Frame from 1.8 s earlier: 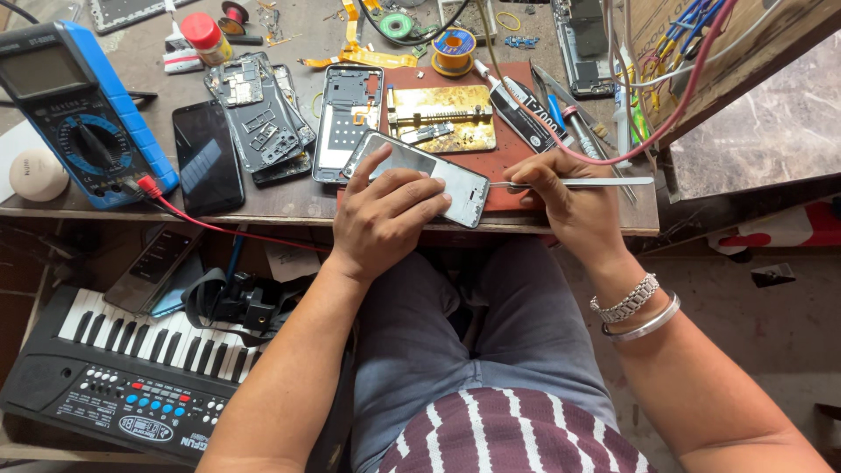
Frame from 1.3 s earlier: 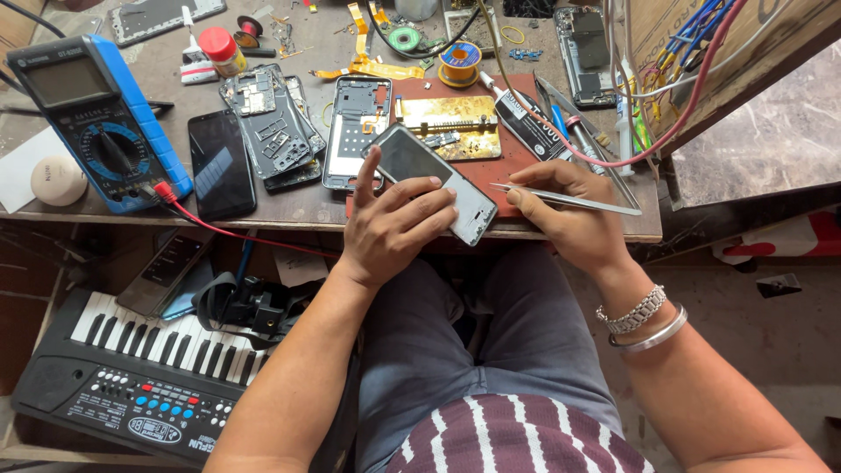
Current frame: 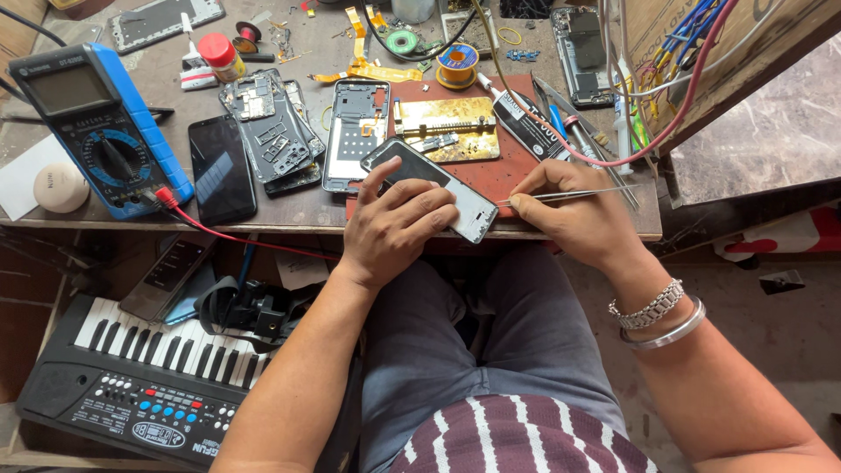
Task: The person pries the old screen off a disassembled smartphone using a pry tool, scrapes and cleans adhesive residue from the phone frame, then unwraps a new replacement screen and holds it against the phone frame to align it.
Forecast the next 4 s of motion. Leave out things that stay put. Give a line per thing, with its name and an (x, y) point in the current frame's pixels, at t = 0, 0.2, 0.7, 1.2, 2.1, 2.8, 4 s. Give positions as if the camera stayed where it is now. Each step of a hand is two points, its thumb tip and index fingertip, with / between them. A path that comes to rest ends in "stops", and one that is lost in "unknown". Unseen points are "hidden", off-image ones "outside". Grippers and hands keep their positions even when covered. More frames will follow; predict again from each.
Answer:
silver tweezers: (566, 196) (565, 195) (535, 183) (509, 173) (503, 164) (479, 141) (453, 119)
right hand: (516, 202)/(524, 202) (516, 199)/(523, 199) (486, 190)/(493, 183) (461, 179)/(467, 172) (465, 177)/(469, 170) (433, 153)/(440, 148) (410, 137)/(419, 132)

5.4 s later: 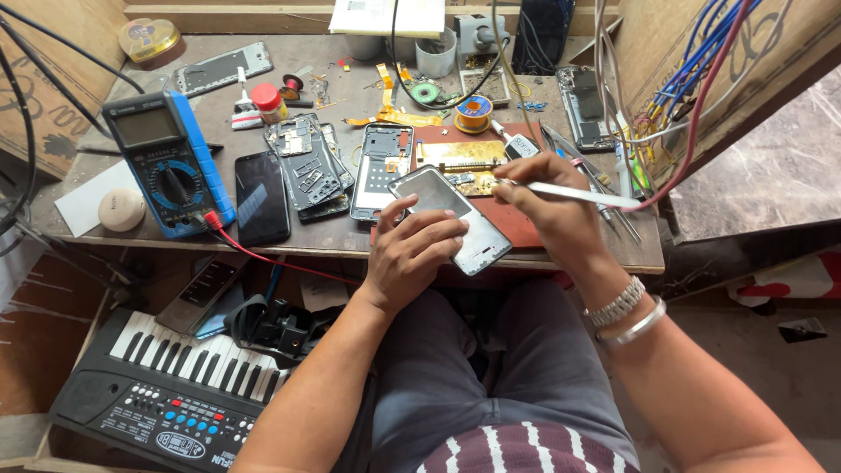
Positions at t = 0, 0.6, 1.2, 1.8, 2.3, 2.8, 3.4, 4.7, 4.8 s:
phone frame with black and silver panel: (451, 219) (460, 263) (455, 275) (463, 283) (466, 283) (468, 284) (423, 258) stops
silver tweezers: (569, 192) (581, 228) (558, 244) (546, 228) (546, 225) (537, 234) (538, 232) (538, 233) (542, 227)
left hand: (454, 242)/(455, 247) (457, 273)/(440, 262) (498, 317)/(436, 278) (498, 306)/(450, 292) (498, 306)/(452, 294) (500, 308)/(456, 297) (468, 272)/(405, 250) (456, 271)/(402, 241) (457, 270)/(402, 236)
right hand: (506, 189)/(512, 180) (562, 202)/(515, 234) (527, 229)/(508, 237) (499, 231)/(505, 236) (498, 228)/(503, 235) (492, 232)/(500, 237) (485, 236)/(482, 230) (484, 234)/(481, 225) (496, 207)/(489, 200)

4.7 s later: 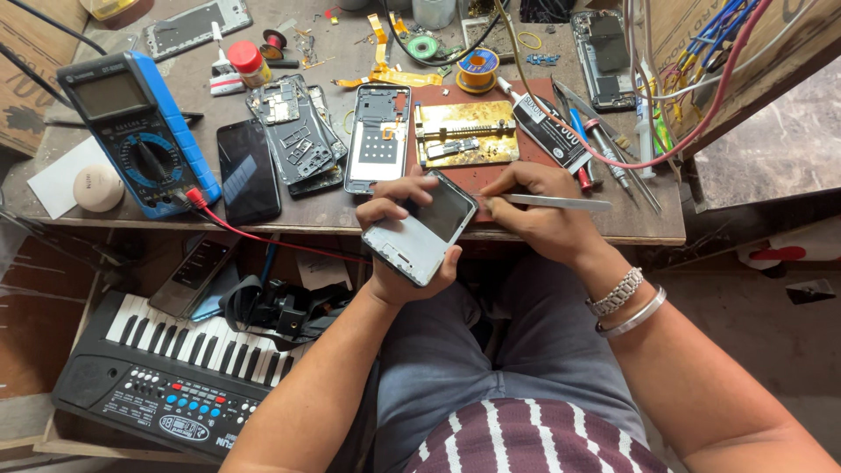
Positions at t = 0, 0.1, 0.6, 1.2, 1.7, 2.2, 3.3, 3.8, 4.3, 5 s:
phone frame with black and silver panel: (422, 229) (422, 228) (450, 224) (470, 267) (477, 270) (457, 255) (437, 231) (438, 232) (440, 232) (454, 231)
silver tweezers: (547, 201) (551, 195) (604, 195) (596, 216) (588, 216) (590, 231) (543, 150) stops
blue-handled pry tool: (577, 124) (577, 124) (577, 124) (577, 124) (577, 124) (577, 124) (577, 124) (577, 124) (573, 120) (599, 206)
left hand: (460, 245)/(401, 215) (461, 244)/(401, 209) (478, 237)/(411, 193) (433, 199)/(512, 216) (440, 207)/(515, 223) (411, 191)/(489, 186) (377, 184)/(427, 147) (378, 184)/(430, 149) (379, 184)/(432, 150) (402, 194)/(435, 149)
right hand: (488, 203)/(486, 194) (502, 174)/(494, 167) (532, 189)/(545, 169) (517, 210)/(537, 191) (494, 202)/(533, 191) (550, 196)/(539, 179) (543, 178)/(569, 173) (605, 132)/(608, 116) (579, 163)/(594, 134) (640, 224)/(617, 202)

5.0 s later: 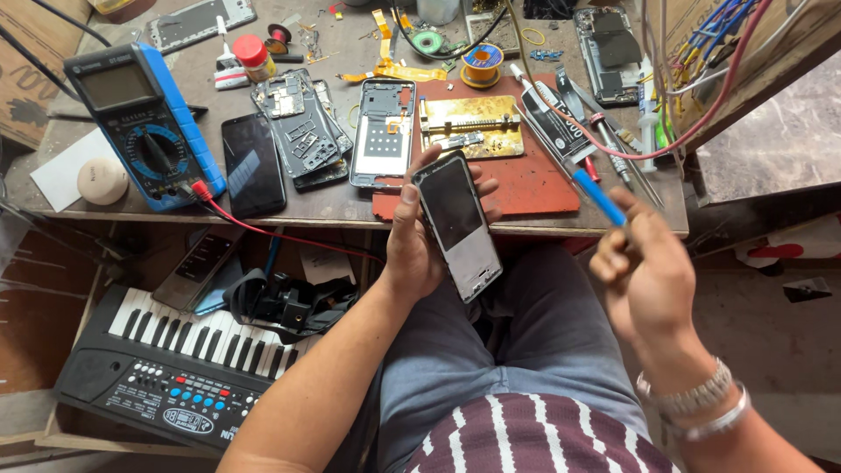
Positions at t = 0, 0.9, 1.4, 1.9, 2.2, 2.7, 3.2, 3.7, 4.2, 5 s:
blue-handled pry tool: (602, 200) (468, 201) (480, 199) (471, 206) (470, 206) (478, 200) (465, 211) (474, 205) (464, 212) (471, 206)
left hand: (406, 188)/(438, 144) (414, 200)/(446, 158) (415, 203)/(444, 162) (418, 208)/(446, 164) (417, 209)/(445, 164) (417, 206)/(443, 164) (416, 211)/(444, 167) (418, 210)/(444, 168) (415, 209)/(443, 166) (417, 216)/(443, 169)
right hand: (642, 220)/(619, 198) (483, 234)/(477, 196) (493, 229)/(489, 191) (484, 240)/(477, 202) (484, 240)/(477, 201) (491, 232)/(482, 198) (481, 243)/(474, 208) (490, 238)/(481, 202) (486, 244)/(474, 209) (482, 243)/(476, 207)

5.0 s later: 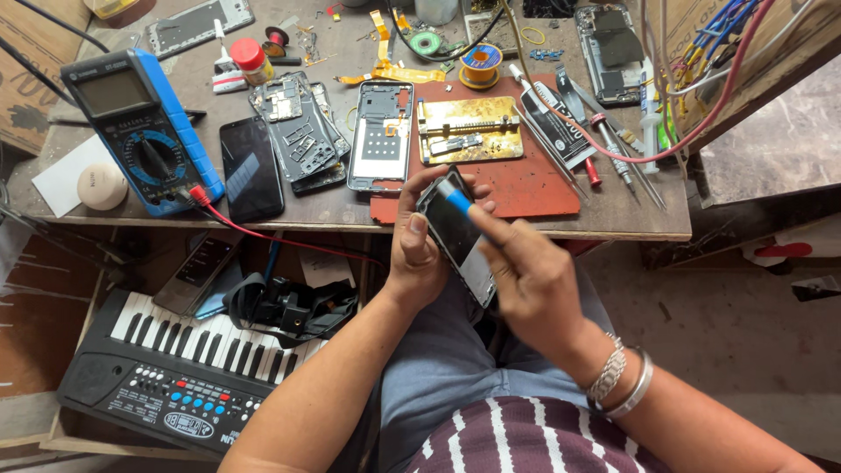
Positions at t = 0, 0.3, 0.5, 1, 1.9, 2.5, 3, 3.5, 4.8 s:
blue-handled pry tool: (469, 210) (468, 212) (476, 207) (471, 207) (468, 211) (519, 182) (471, 207) (458, 214) (470, 210)
right hand: (482, 246)/(475, 209) (483, 245)/(476, 208) (489, 239)/(482, 204) (486, 242)/(477, 207) (483, 246)/(472, 212) (553, 195)/(508, 181) (484, 237)/(477, 200) (477, 244)/(470, 207) (485, 243)/(473, 207)

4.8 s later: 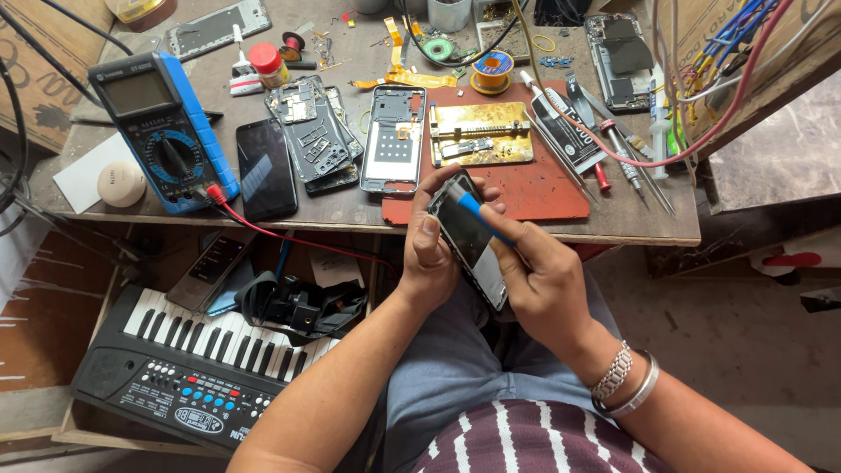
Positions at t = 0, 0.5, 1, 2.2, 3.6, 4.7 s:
blue-handled pry tool: (480, 213) (474, 217) (467, 221) (492, 225) (515, 211) (512, 214)
left hand: (428, 219)/(454, 168) (426, 221)/(453, 171) (427, 225)/(452, 172) (417, 207)/(448, 168) (413, 202)/(445, 161) (418, 200)/(453, 162)
right hand: (493, 246)/(483, 210) (488, 252)/(479, 215) (481, 262)/(470, 226) (464, 225)/(466, 202) (490, 211)/(491, 189) (493, 218)/(478, 192)

